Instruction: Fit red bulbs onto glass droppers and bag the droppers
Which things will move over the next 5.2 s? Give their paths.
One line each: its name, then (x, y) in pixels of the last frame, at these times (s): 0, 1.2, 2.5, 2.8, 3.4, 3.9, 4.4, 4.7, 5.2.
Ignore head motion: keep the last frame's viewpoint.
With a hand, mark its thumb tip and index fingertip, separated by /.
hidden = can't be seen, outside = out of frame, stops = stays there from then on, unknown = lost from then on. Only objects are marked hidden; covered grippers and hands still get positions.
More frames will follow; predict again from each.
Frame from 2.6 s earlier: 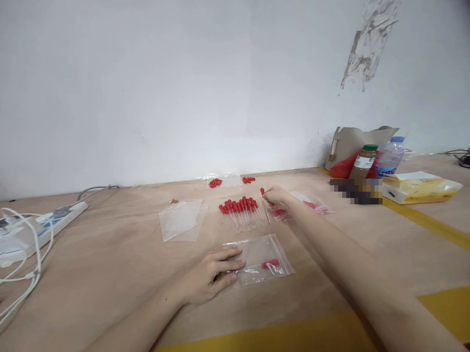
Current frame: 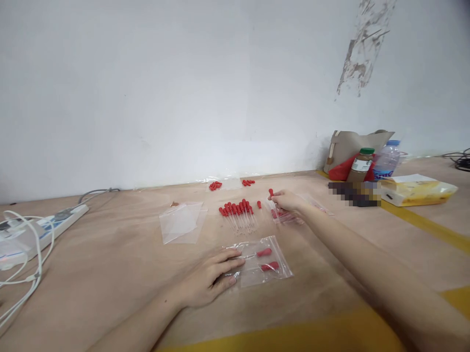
glass dropper with red bulb: hidden (278, 241) (253, 253) (253, 253) (253, 253) (253, 253) hidden hidden hidden
glass dropper with red bulb: (261, 212) (261, 212) hidden (268, 205) (288, 230) (272, 250) (259, 259) (259, 259) hidden
left hand: (234, 280)/(247, 262) (235, 278)/(249, 264) (236, 280)/(249, 264) (235, 282)/(251, 267) (235, 280)/(253, 270) (235, 280)/(253, 266) stops

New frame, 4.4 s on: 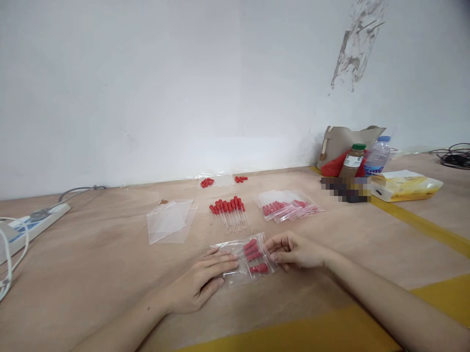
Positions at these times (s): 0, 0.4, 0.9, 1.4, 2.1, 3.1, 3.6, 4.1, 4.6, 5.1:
clear zip bag: (245, 258) (245, 260) (245, 260) (245, 262) (245, 262) (246, 262) (253, 265) (279, 206) (268, 205) (266, 205)
glass dropper with red bulb: hidden hidden hidden hidden (277, 229) (247, 259) hidden hidden hidden hidden
left hand: (222, 280)/(241, 266) (222, 281)/(241, 267) (223, 277)/(240, 266) (228, 283)/(245, 269) (228, 283)/(243, 272) (226, 283)/(240, 258) (227, 284)/(240, 256) (173, 227)/(163, 212) (166, 227)/(167, 224) (165, 223)/(166, 226)
right hand: (271, 259)/(262, 256) (268, 233)/(269, 234) (247, 216)/(247, 216) (252, 212)/(253, 210) (276, 222)/(284, 213) (267, 248)/(266, 252) (267, 245)/(267, 249) (291, 201)/(292, 201) (270, 205)/(281, 200) (277, 204)/(281, 197)

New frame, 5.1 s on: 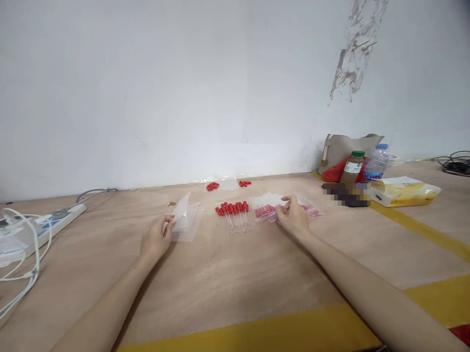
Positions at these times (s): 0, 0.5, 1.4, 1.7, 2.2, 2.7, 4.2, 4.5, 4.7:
clear zip bag: (181, 212) (250, 262) (252, 259) (252, 260) (252, 258) (250, 255) (254, 257) stops
glass dropper with red bulb: hidden hidden (275, 196) (289, 225) (270, 237) (269, 251) (255, 260) stops
left hand: (176, 223)/(176, 225) (227, 273)/(237, 255) (231, 273)/(242, 253) stops
right hand: (280, 207)/(284, 200) (271, 210)/(268, 209) (270, 191)/(272, 187) (292, 210)/(297, 208) (280, 222)/(284, 220) (279, 254)/(280, 244) (245, 210)/(246, 210) unknown

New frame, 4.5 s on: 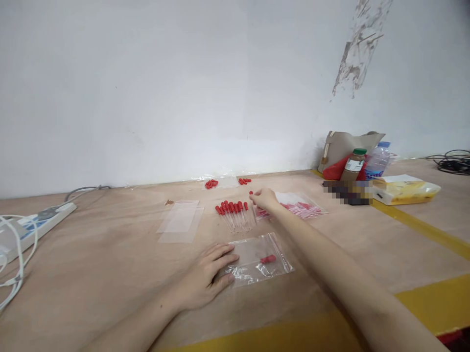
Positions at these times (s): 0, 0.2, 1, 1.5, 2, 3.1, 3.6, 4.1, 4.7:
glass dropper with red bulb: hidden (280, 211) (294, 229) (279, 236) (263, 254) (258, 259) stops
glass dropper with red bulb: hidden hidden hidden hidden hidden (250, 211) (296, 227) (270, 246) (257, 254)

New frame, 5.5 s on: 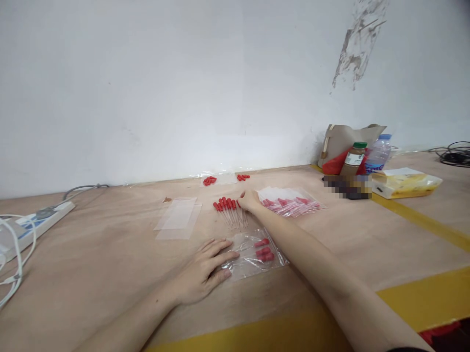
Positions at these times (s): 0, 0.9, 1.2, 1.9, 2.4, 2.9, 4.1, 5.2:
glass dropper with red bulb: (243, 204) (285, 222) (273, 229) (252, 246) (252, 248) (252, 248) (252, 248) hidden
glass dropper with red bulb: hidden (246, 209) (246, 209) (246, 209) (246, 209) (248, 199) (282, 223) (259, 241)
right hand: (241, 200)/(239, 201) (291, 205)/(295, 207) (282, 216)/(288, 218) (273, 244)/(267, 242) (258, 206)/(257, 207) (245, 193)/(246, 196) (284, 216)/(290, 214) (271, 229)/(272, 232)

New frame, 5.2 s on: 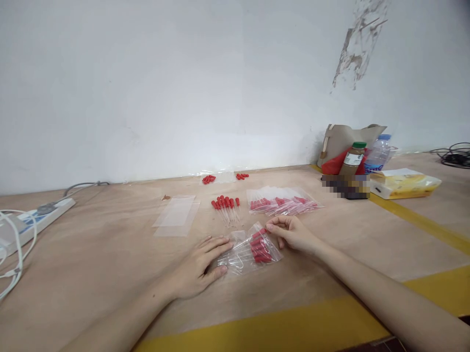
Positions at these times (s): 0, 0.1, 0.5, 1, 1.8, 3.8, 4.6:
clear zip bag: (176, 212) (176, 212) (176, 212) (176, 212) (176, 212) (237, 247) (246, 251)
glass dropper with red bulb: (254, 239) (252, 239) (249, 241) (244, 239) (246, 238) hidden hidden
glass dropper with red bulb: (239, 209) (239, 209) (239, 209) (239, 209) (239, 209) (239, 200) (277, 221)
left hand: (226, 268)/(236, 245) (226, 268)/(235, 245) (226, 268)/(236, 245) (226, 267)/(237, 244) (225, 267)/(237, 250) (220, 281)/(236, 260) (226, 271)/(235, 248)
right hand: (267, 228)/(268, 230) (264, 232)/(265, 232) (257, 233)/(265, 234) (259, 235)/(253, 235) (259, 231)/(264, 235) (236, 198)/(235, 191) (277, 214)/(285, 207)

